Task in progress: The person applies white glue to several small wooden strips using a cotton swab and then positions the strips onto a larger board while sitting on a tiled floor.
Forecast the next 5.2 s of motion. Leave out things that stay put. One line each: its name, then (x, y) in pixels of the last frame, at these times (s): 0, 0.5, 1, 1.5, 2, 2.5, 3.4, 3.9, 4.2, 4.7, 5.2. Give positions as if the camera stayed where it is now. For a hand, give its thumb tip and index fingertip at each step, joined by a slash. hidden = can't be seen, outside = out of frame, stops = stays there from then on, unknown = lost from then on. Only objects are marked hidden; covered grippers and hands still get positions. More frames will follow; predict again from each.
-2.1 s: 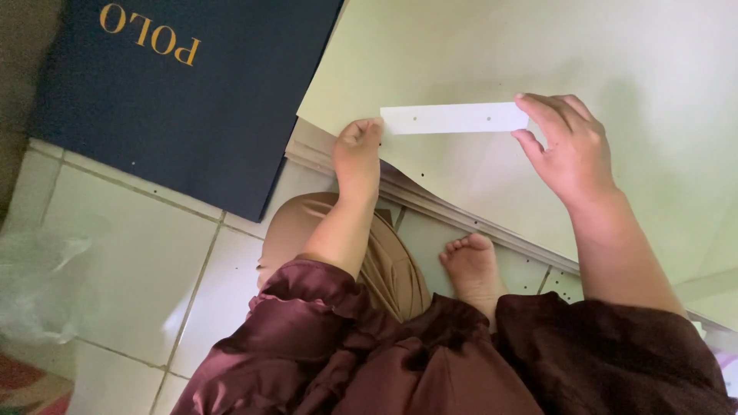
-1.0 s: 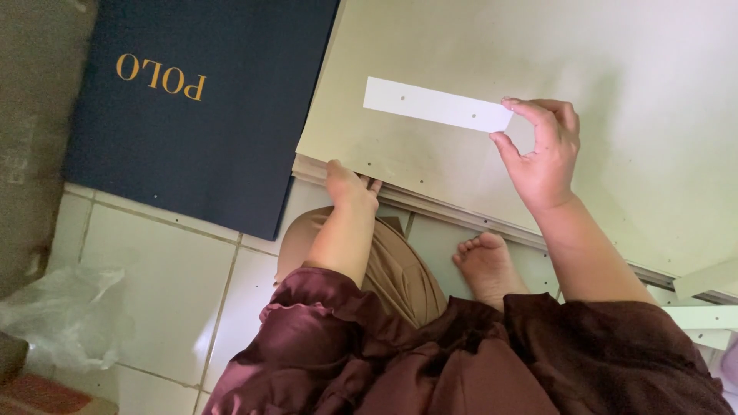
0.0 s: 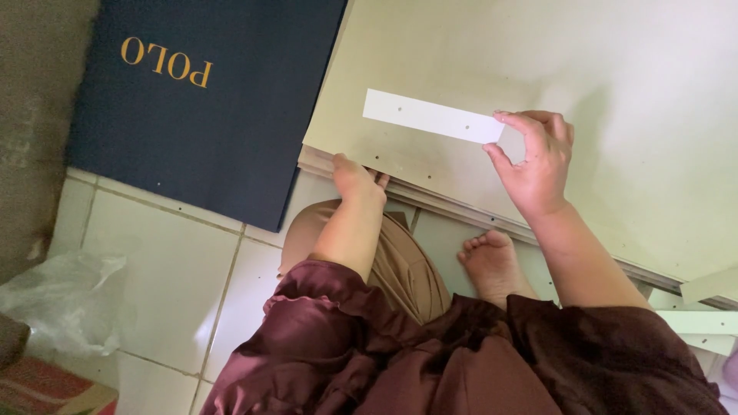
white strip with two holes: (434, 116) (427, 123) (403, 159) stops
left hand: (333, 149)/(346, 165) (341, 157)/(355, 163) (342, 155)/(350, 166) (339, 151)/(350, 161) (360, 148)/(355, 160) (359, 150)/(354, 155) (360, 151)/(353, 157) (358, 151)/(350, 161) (359, 147)/(351, 157) (413, 168)/(394, 172) (413, 168)/(393, 172)
right hand: (487, 142)/(503, 117) (476, 148)/(489, 125) (443, 187)/(454, 165) (444, 190)/(453, 167) (443, 189)/(453, 168) (443, 190)/(452, 168) (443, 193)/(451, 168) (443, 195)/(449, 170) (444, 194)/(449, 169) (447, 189)/(446, 177) (445, 189)/(446, 180)

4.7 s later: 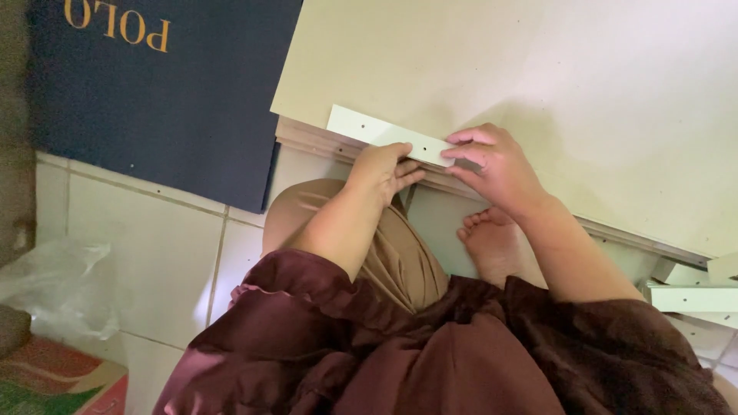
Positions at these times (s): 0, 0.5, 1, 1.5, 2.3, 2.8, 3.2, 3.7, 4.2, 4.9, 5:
left hand: (409, 144)/(390, 146) (409, 144)/(388, 147) (409, 144)/(391, 145) (409, 143)/(390, 145) (408, 143)/(385, 146) (408, 142)/(387, 144) (349, 126)/(346, 133) (356, 120)/(346, 133) (346, 127)/(338, 136) (330, 116)/(336, 124) (335, 132)/(347, 114)
right hand: (446, 168)/(445, 155) (445, 168)/(445, 157) (445, 165)/(446, 156) (446, 167)/(446, 157) (442, 170)/(446, 157) (437, 163)/(434, 147) (436, 164)/(434, 149) (437, 169)/(437, 152) (433, 170)/(433, 146) (367, 115)/(368, 113) (371, 113)/(371, 119)

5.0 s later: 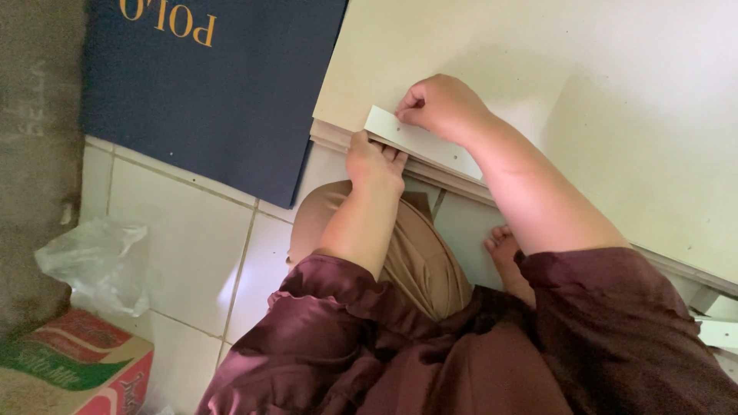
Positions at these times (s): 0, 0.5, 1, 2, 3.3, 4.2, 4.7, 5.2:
left hand: (366, 133)/(379, 115) (369, 127)/(372, 126) (368, 127)/(376, 122) (387, 131)/(378, 122) (386, 122)/(360, 125) (385, 126)/(361, 129) (384, 128)/(364, 129) (440, 154)/(426, 150)
right hand: (403, 116)/(403, 122) (395, 124)/(399, 120) (396, 122)/(399, 120) (431, 108)/(425, 105) (459, 184)/(472, 135) (460, 153)/(466, 152) (468, 149)/(468, 145) (462, 150)/(462, 144)

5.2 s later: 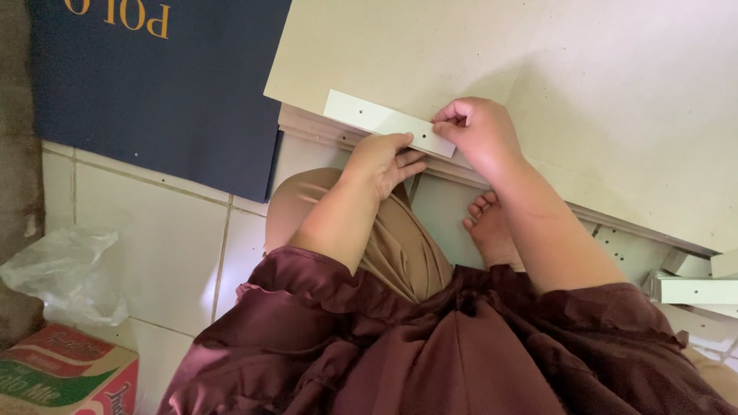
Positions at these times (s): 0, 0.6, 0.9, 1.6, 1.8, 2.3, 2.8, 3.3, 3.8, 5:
white strip with two holes: (391, 123) (389, 122) (390, 122) (389, 122) (389, 122) (389, 121) (397, 118) (395, 117) (407, 118) (412, 124)
left hand: (412, 135)/(399, 133) (411, 134)/(397, 137) (411, 134)/(399, 136) (412, 134)/(399, 139) (412, 134)/(399, 138) (411, 135)/(400, 139) (418, 137)/(411, 145) (419, 119)/(399, 126) (405, 108)/(392, 120) (361, 94)/(364, 108)
right hand: (434, 129)/(435, 124) (436, 128)/(434, 123) (435, 127)/(434, 123) (434, 128)/(433, 125) (434, 127)/(432, 124) (432, 146)/(433, 143) (452, 118)/(428, 137) (444, 115)/(434, 129) (445, 111)/(444, 125) (437, 116)/(435, 129)

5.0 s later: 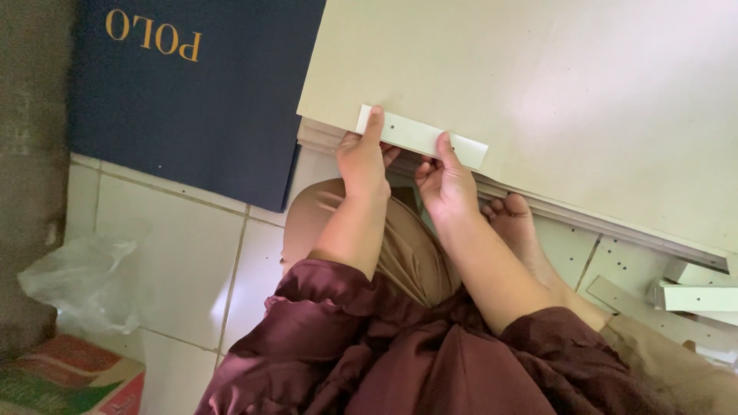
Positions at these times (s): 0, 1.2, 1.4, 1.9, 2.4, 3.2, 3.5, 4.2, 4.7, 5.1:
white strip with two holes: (422, 137) (421, 138) (420, 138) (417, 134) (417, 133) (409, 129) (410, 131) (412, 133) (414, 137) (408, 132)
left hand: (377, 108)/(378, 123) (361, 86)/(371, 114) (371, 94)/(365, 118) (341, 117)/(354, 117) (364, 131)/(331, 77) (365, 129)/(355, 94) (361, 132)/(343, 84) (367, 128)/(334, 83) stops
right hand: (445, 130)/(443, 142) (443, 135)/(439, 146) (441, 133)/(439, 145) (440, 131)/(437, 143) (438, 134)/(435, 146) (409, 145)/(406, 147) (384, 91)/(368, 92) (372, 103)/(373, 103) (397, 98)/(398, 92) (372, 103)/(371, 104)

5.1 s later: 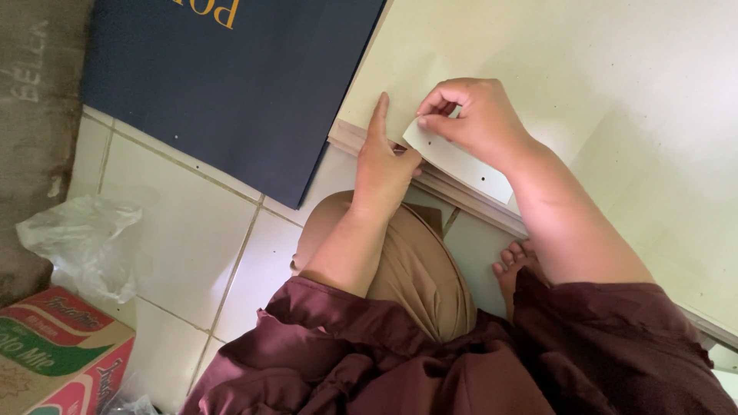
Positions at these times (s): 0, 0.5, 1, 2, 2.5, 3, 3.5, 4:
white strip with two holes: (455, 159) (453, 160) (450, 161) (449, 162) (441, 162) (442, 159) (458, 159) (460, 160)
left hand: (413, 153)/(383, 95) (407, 155)/(380, 96) (411, 147)/(410, 126) (406, 150)/(404, 116) (394, 146)/(389, 128) (393, 129)/(334, 116) (409, 126)/(352, 97) (428, 144)/(409, 140)
right hand: (421, 120)/(420, 121) (410, 122)/(409, 123) (409, 121)/(410, 123) (423, 131)/(419, 130) (426, 132)/(418, 127) (437, 217)/(430, 210) (447, 146)/(421, 148) (438, 142)/(436, 152)

